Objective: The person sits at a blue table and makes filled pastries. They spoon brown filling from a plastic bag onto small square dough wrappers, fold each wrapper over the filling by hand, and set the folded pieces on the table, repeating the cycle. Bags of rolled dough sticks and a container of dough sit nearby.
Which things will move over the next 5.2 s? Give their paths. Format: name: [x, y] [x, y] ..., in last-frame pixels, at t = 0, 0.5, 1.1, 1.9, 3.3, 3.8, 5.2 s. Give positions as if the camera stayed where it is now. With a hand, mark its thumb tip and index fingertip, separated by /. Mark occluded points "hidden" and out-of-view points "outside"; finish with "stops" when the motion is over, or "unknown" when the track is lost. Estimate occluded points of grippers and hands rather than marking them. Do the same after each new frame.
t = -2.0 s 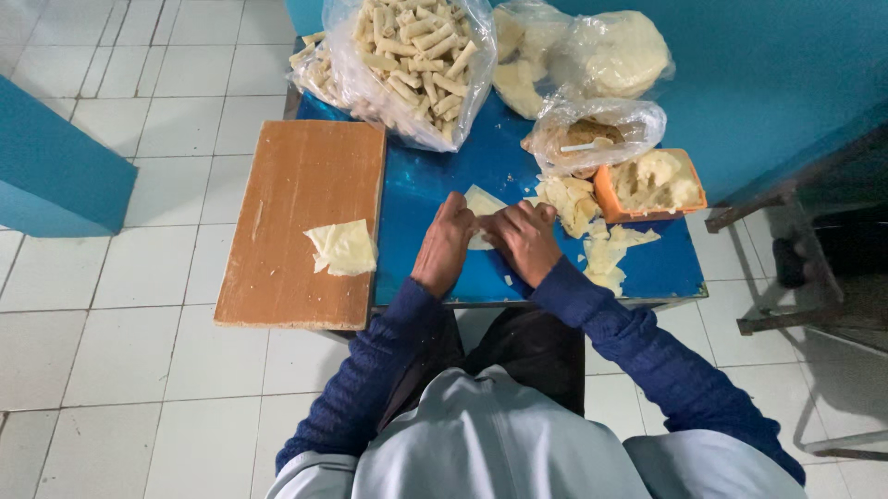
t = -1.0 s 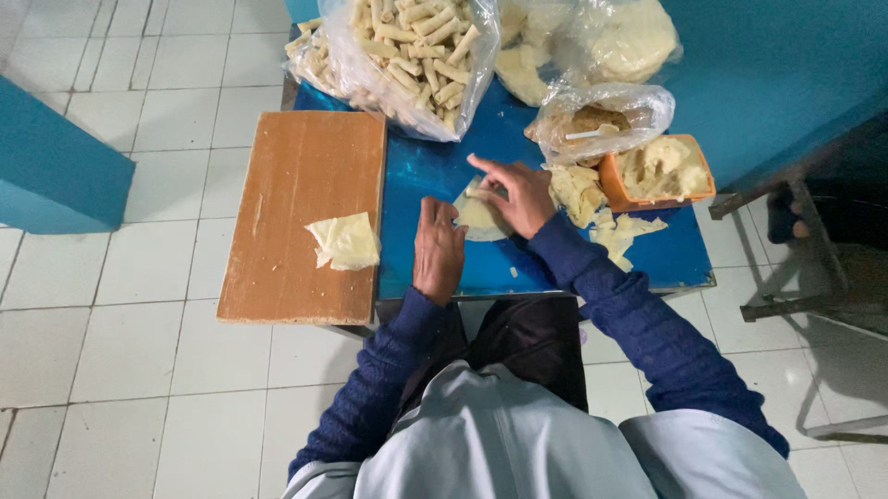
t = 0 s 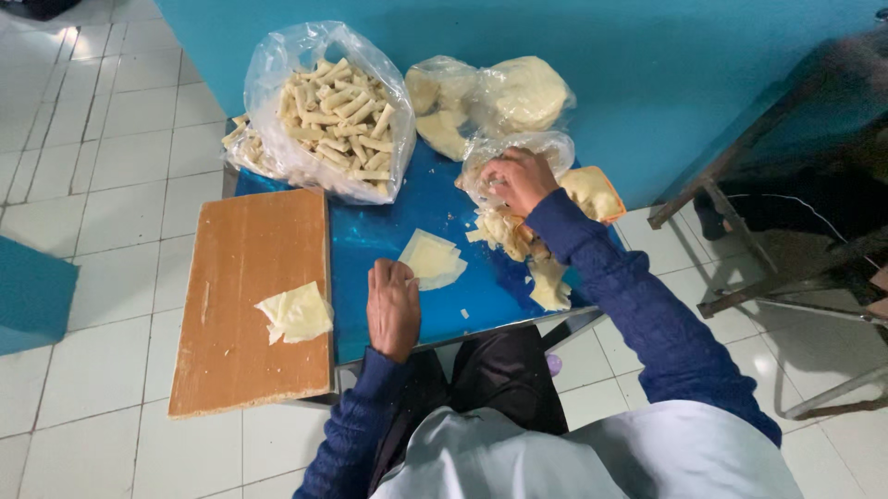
white plastic spoon: hidden hidden [530, 166] [526, 172] [455, 266] [524, 172] [466, 255]
left hand: [415, 285]/[409, 277] [417, 278]/[413, 273] [418, 279]/[415, 275] [416, 287]/[412, 269] [428, 277]/[412, 259] stops
right hand: [493, 189]/[490, 180] [552, 151]/[547, 150] [550, 158]/[547, 159] [551, 168]/[543, 169] [502, 259]/[487, 255] [549, 166]/[545, 170] [493, 248]/[487, 247]

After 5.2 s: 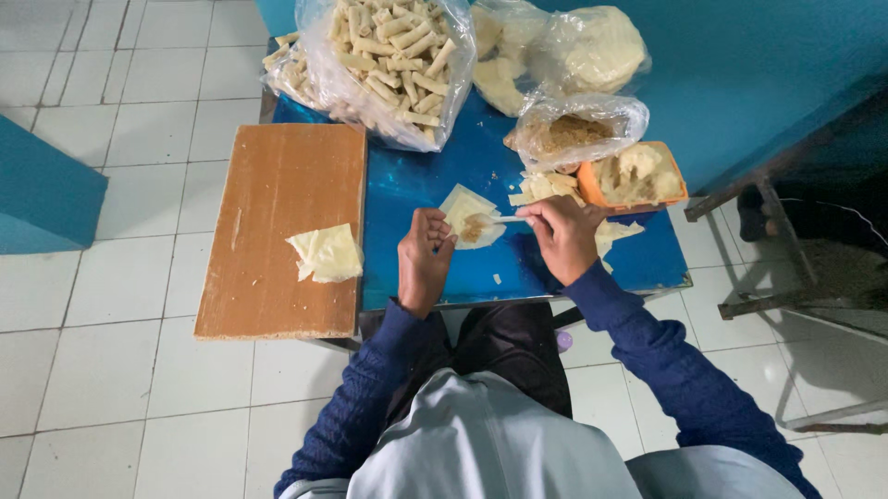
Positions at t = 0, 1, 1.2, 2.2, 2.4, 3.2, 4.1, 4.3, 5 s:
small dough wrapper: [469, 218] [471, 219] [471, 219] [467, 213] [467, 211] [469, 212] [463, 212] [458, 204] [466, 81]
left hand: [455, 237]/[443, 217] [463, 250]/[451, 218] [463, 251]/[453, 219] [472, 255]/[465, 228] [461, 230]/[462, 228] [463, 230]/[464, 226] [451, 222]/[448, 210] [452, 230]/[441, 212] [453, 230]/[438, 213]
right hand: [530, 216]/[524, 214] [548, 199]/[539, 186] [497, 235]/[500, 226] [487, 230]/[487, 225] [480, 215]/[482, 213] [476, 233]/[478, 223] [489, 234]/[474, 212] [482, 210]/[462, 182] [497, 88]/[494, 53]

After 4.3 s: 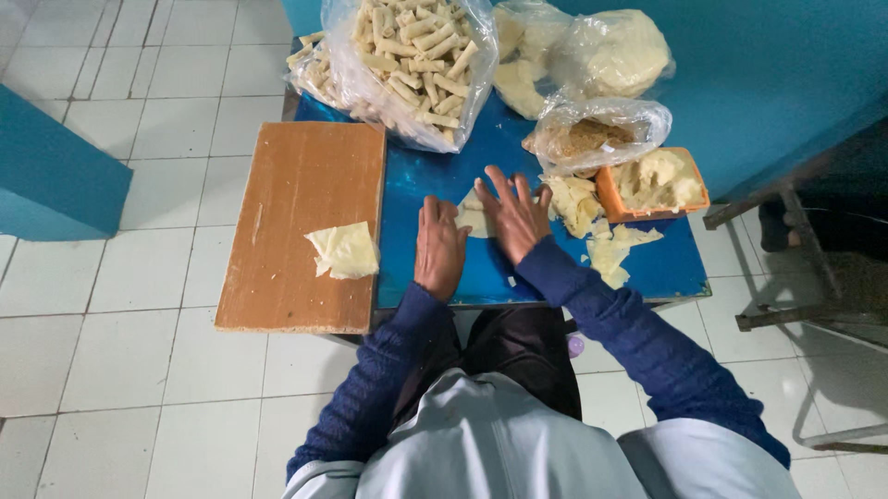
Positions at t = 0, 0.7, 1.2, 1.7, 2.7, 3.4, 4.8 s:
white plastic spoon: hidden hidden hidden [590, 144] [504, 236] [493, 248] [618, 145]
small dough wrapper: [473, 205] [486, 83] hidden hidden hidden hidden hidden
small dough wrapper: hidden [485, 212] [485, 212] [486, 212] [468, 250] stops
left hand: [467, 231]/[456, 213] [468, 231]/[453, 213] [456, 217]/[457, 200] [473, 215]/[455, 175] [445, 268]/[430, 239] [450, 264]/[443, 263] [448, 263]/[446, 246]
right hand: [497, 211]/[478, 183] [517, 90]/[515, 55] [594, 143]/[601, 146] [608, 139]/[601, 147] [540, 238]/[533, 232] [525, 244]/[513, 239] [498, 257]/[505, 254]

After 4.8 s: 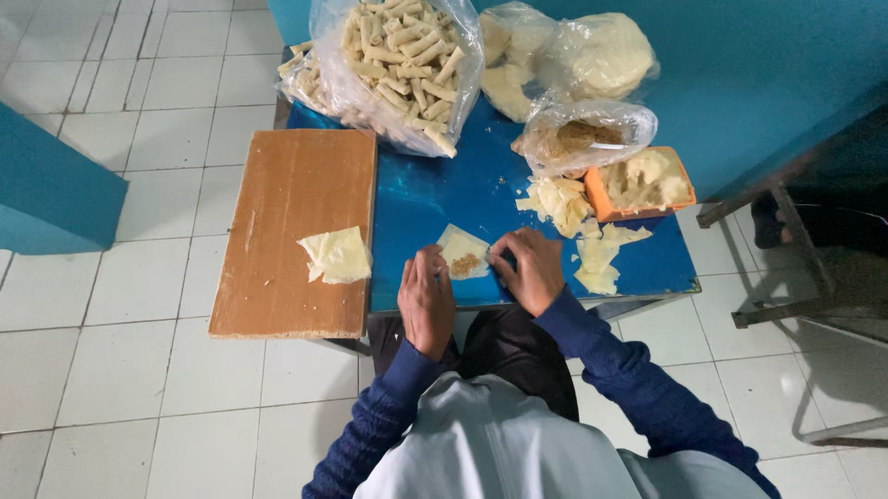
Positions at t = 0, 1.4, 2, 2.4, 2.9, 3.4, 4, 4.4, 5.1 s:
small dough wrapper: [463, 254] [460, 251] [459, 247] [457, 248] [458, 247] [456, 247] [453, 232] [465, 142] hidden
small dough wrapper: hidden hidden hidden hidden hidden hidden [458, 253] [458, 253] [476, 249]
left hand: [442, 266]/[440, 249] [468, 289]/[457, 261] [456, 256]/[457, 258] [459, 263]/[458, 256] [452, 256]/[453, 251] [437, 251]/[440, 245] [441, 262]/[432, 254] [440, 258]/[436, 254] [457, 257]/[449, 232]
right hand: [492, 259]/[498, 256] [482, 259]/[483, 256] [473, 264]/[468, 255] [472, 260]/[470, 255] [467, 257]/[470, 250] [481, 265]/[460, 246] [458, 243]/[439, 205] [479, 142]/[473, 106] [602, 148]/[606, 142]

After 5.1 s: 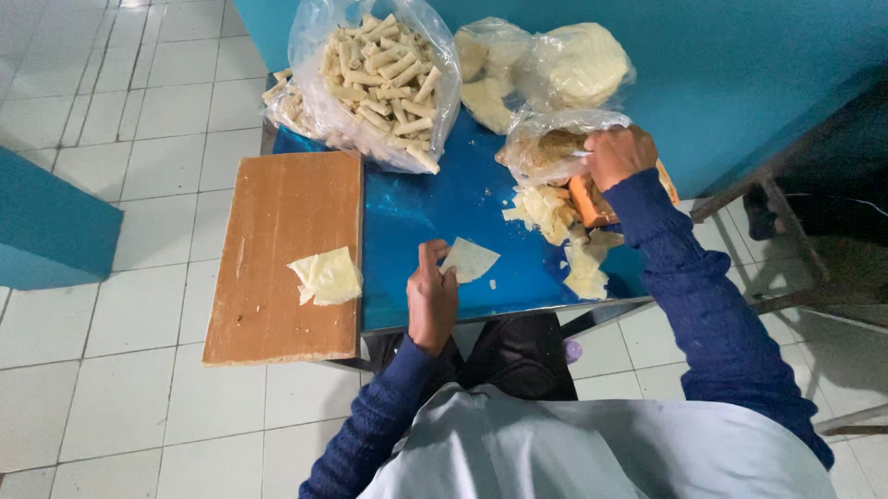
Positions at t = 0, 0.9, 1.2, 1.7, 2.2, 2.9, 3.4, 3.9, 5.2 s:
white plastic spoon: [580, 152] [572, 151] [580, 145] [504, 219] [483, 256] [484, 259] [582, 138] hidden hidden
left hand: [450, 269]/[440, 245] [439, 284]/[429, 251] [440, 284]/[428, 250] [439, 282]/[425, 248] [448, 274]/[430, 243] [448, 272]/[434, 240] [455, 274]/[441, 243] [466, 293]/[449, 257] [460, 283]/[467, 268]
right hand: [587, 153]/[591, 147] [597, 145]/[594, 145] [616, 141]/[613, 137] [539, 210]/[535, 204] [512, 246]/[508, 241] [516, 250]/[512, 245] [614, 141]/[610, 132] [497, 261]/[498, 258] [485, 277]/[476, 258]

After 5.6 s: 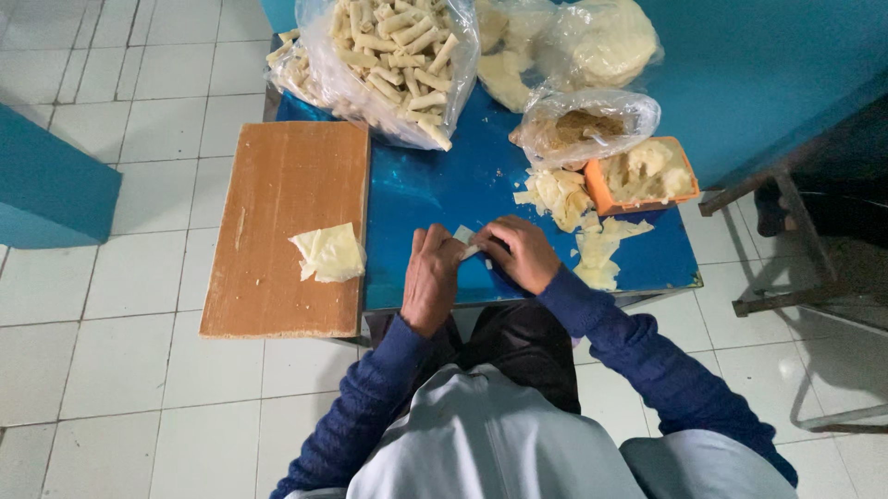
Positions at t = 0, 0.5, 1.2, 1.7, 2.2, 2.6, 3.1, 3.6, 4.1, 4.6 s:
small dough wrapper: [468, 245] [466, 246] [463, 242] [461, 240] [457, 227] [445, 160] hidden hidden hidden hidden
stack of dough wrappers: [329, 254] [329, 254] [329, 254] [329, 254] [329, 254] [332, 251] [353, 243] [451, 240] [433, 253] [420, 260]
small dough wrapper: hidden hidden hidden hidden hidden hidden hidden hidden [504, 213] [460, 218]
left hand: [459, 257]/[465, 251] [466, 262]/[462, 247] [465, 249]/[463, 244] [459, 253]/[456, 236] [397, 248]/[391, 225] [319, 261]/[294, 240] [335, 240]/[327, 238] [438, 249]/[444, 248] [405, 257]/[410, 257] [392, 263]/[401, 262]
right hand: [482, 244]/[480, 240] [477, 253]/[475, 243] [474, 249]/[473, 238] [484, 250]/[466, 233] [479, 235]/[455, 216] [456, 167]/[445, 148] [441, 230]/[439, 224] [456, 248]/[465, 237] [521, 203]/[513, 206] [476, 220]/[471, 203]

